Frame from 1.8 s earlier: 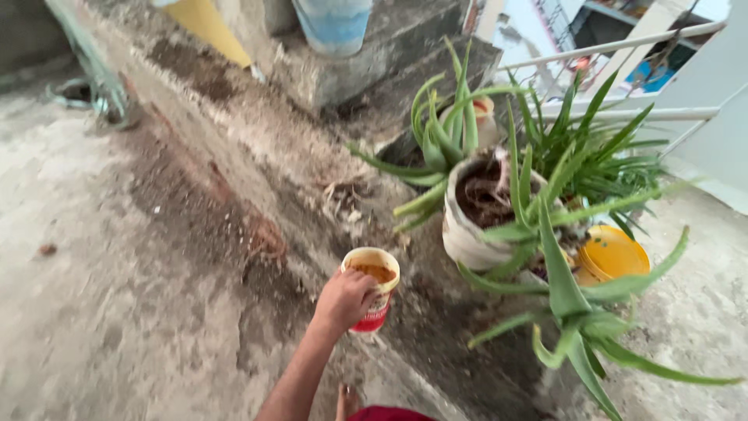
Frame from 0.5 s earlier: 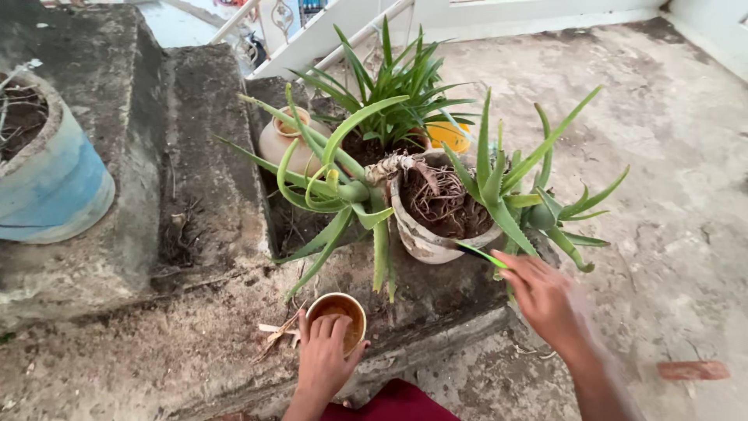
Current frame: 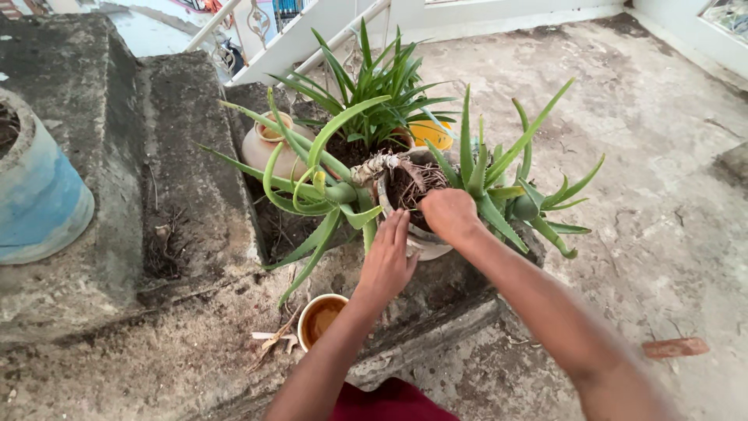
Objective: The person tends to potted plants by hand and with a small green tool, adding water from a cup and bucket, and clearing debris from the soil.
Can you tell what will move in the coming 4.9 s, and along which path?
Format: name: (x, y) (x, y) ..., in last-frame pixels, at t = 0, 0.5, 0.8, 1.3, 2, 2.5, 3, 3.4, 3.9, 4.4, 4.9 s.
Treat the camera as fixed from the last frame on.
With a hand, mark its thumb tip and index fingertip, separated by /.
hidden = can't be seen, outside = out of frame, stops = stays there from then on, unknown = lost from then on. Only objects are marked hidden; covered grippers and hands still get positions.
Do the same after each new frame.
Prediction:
small green-handled knife: (460, 237) (451, 227) (447, 228) (438, 225) (437, 227) (454, 228) (430, 214) (395, 186) (424, 215) (441, 234) (456, 228)
left hand: (417, 255)/(404, 216) (420, 246)/(409, 214) (421, 241)/(412, 224) (424, 244)/(414, 224) (423, 244)/(411, 222) (456, 229)/(452, 221) (421, 235)/(402, 204) (411, 249)/(391, 210) (401, 243)/(399, 209) (398, 240)/(399, 214) (394, 232)/(399, 215)
right hand: (434, 208)/(436, 213) (476, 234)/(478, 232) (469, 238)/(460, 222) (460, 231)/(455, 221) (454, 227)/(453, 228) (466, 235)/(463, 223) (450, 225)/(458, 224) (410, 186)/(417, 191) (445, 214)/(445, 218) (459, 239)/(467, 240) (470, 228)/(483, 240)

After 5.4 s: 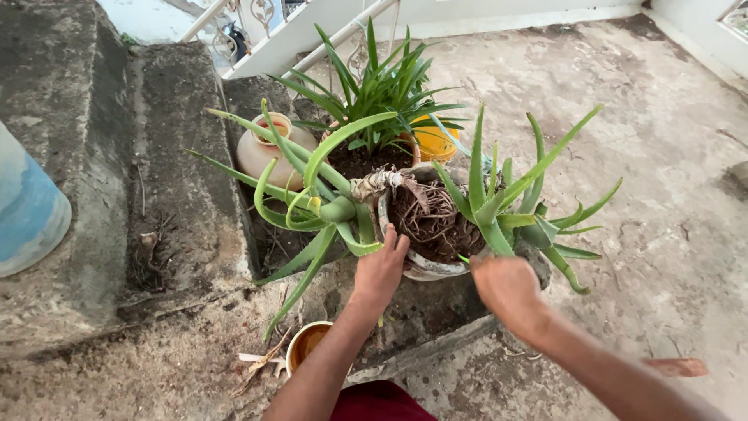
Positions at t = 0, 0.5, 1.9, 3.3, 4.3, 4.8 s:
small green-handled knife: (464, 258) (466, 258) (446, 263) (460, 254) (465, 254) (432, 250)
right hand: (485, 273)/(492, 277) (512, 278)/(484, 254) (456, 268)/(471, 277) (482, 268)/(480, 258) (491, 282)/(484, 259) (454, 261)/(447, 251)

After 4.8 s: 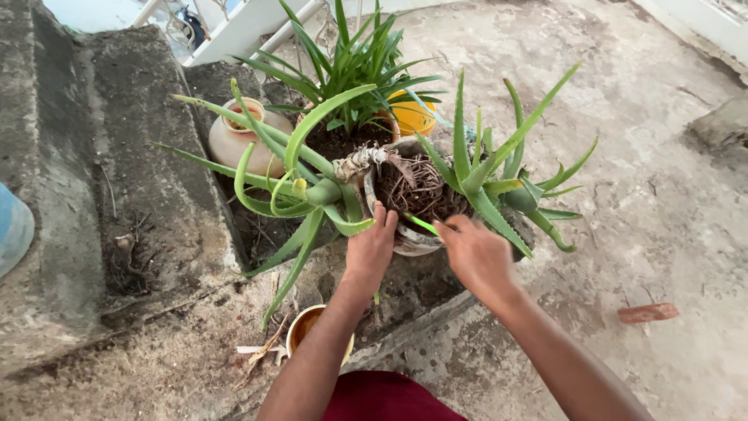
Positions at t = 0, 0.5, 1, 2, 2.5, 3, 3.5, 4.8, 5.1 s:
small green-handled knife: (423, 225) (431, 216) (452, 220) (460, 224) (458, 223) (452, 213) (436, 222) (418, 225) (401, 217)
right hand: (446, 233)/(438, 224) (450, 223)/(452, 224) (477, 219)/(458, 212) (488, 225)/(470, 218) (493, 214)/(478, 210) (484, 214)/(473, 208) (470, 222)/(459, 218) (442, 229)/(437, 229) (431, 228)/(411, 216)

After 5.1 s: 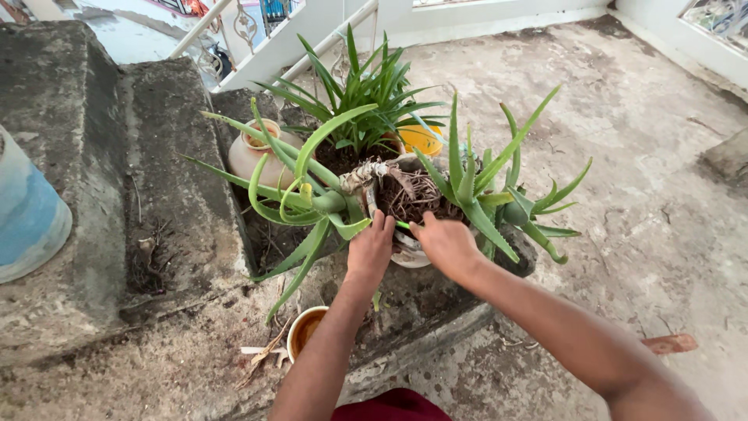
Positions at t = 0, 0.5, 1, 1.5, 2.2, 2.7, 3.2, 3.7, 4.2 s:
small green-handled knife: (403, 226) (402, 222) (418, 221) (426, 223) (437, 237) (457, 226) (491, 251) (546, 75) (495, 87)
left hand: (394, 246)/(386, 226) (386, 235)/(387, 222) (385, 234)/(387, 222) (387, 234)/(390, 221) (384, 235)/(387, 220) (384, 237)/(388, 221) (394, 251)/(386, 220) (417, 249)/(389, 215) (423, 270)/(397, 244)
right hand: (432, 236)/(414, 225) (434, 235)/(412, 223) (443, 232)/(440, 228) (452, 233)/(451, 229) (471, 240)/(444, 232) (466, 232)/(470, 231) (511, 257)/(509, 245) (575, 93)/(571, 77) (525, 87)/(513, 80)

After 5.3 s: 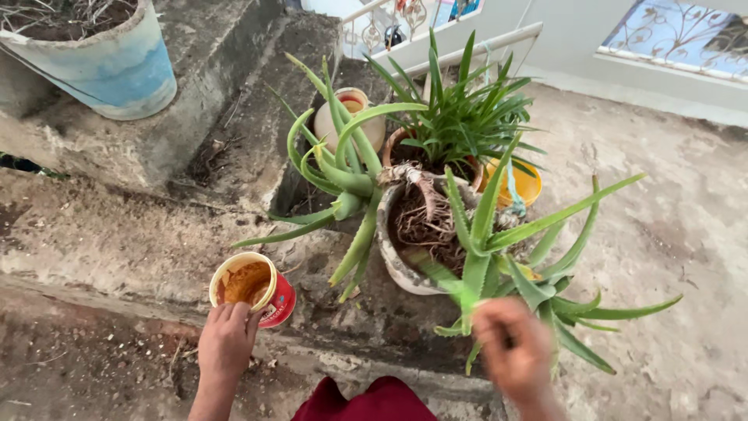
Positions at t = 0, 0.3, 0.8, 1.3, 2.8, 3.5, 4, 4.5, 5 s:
small red paint bucket with cream rim: (252, 291) (226, 301) (253, 308) (275, 305) outside (690, 189) (745, 217) (656, 183) (673, 184)
small green-handled knife: (442, 278) (299, 304) (296, 257) (291, 251) hidden (294, 256) stops
left hand: (260, 311)/(247, 314) (226, 310)/(215, 303) (239, 319)/(229, 312) (256, 320)/(252, 309) (622, 166)/(628, 179) (585, 147)/(583, 156) (617, 108)/(614, 126) (563, 158)/(543, 162) (588, 94)/(563, 117)
right hand: (477, 314)/(477, 306) (320, 316)/(317, 303) (305, 286)/(298, 269) (304, 310)/(305, 301) (704, 299)/outside (638, 241)/outside (674, 242)/outside (608, 236)/(736, 79) (618, 216)/outside

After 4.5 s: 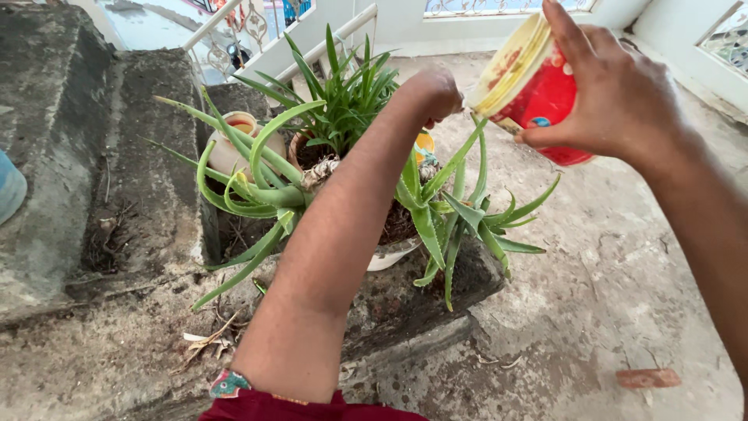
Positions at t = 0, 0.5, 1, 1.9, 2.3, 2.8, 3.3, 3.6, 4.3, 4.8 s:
small red paint bucket with cream rim: (538, 91) (550, 86) (524, 87) (497, 83) (482, 82) (563, 94) (554, 100) (593, 96) (585, 170) (606, 173)
left hand: (459, 104)/(446, 114) (459, 46)/(449, 71) (432, 93)/(426, 90) (391, 97)/(388, 95) (428, 92)/(409, 113) (474, 115)/(468, 122) (476, 107)/(473, 118) (492, 83)/(479, 95) (488, 161)/(481, 163) (495, 181)/(495, 181)
right hand: (527, 142)/outside (528, 124)/outside (512, 130)/outside (484, 125)/outside (478, 136)/(488, 2) (550, 144)/outside (550, 153)/(573, 28) (573, 131)/(656, 15) (578, 205)/(625, 95) (602, 228)/(612, 124)

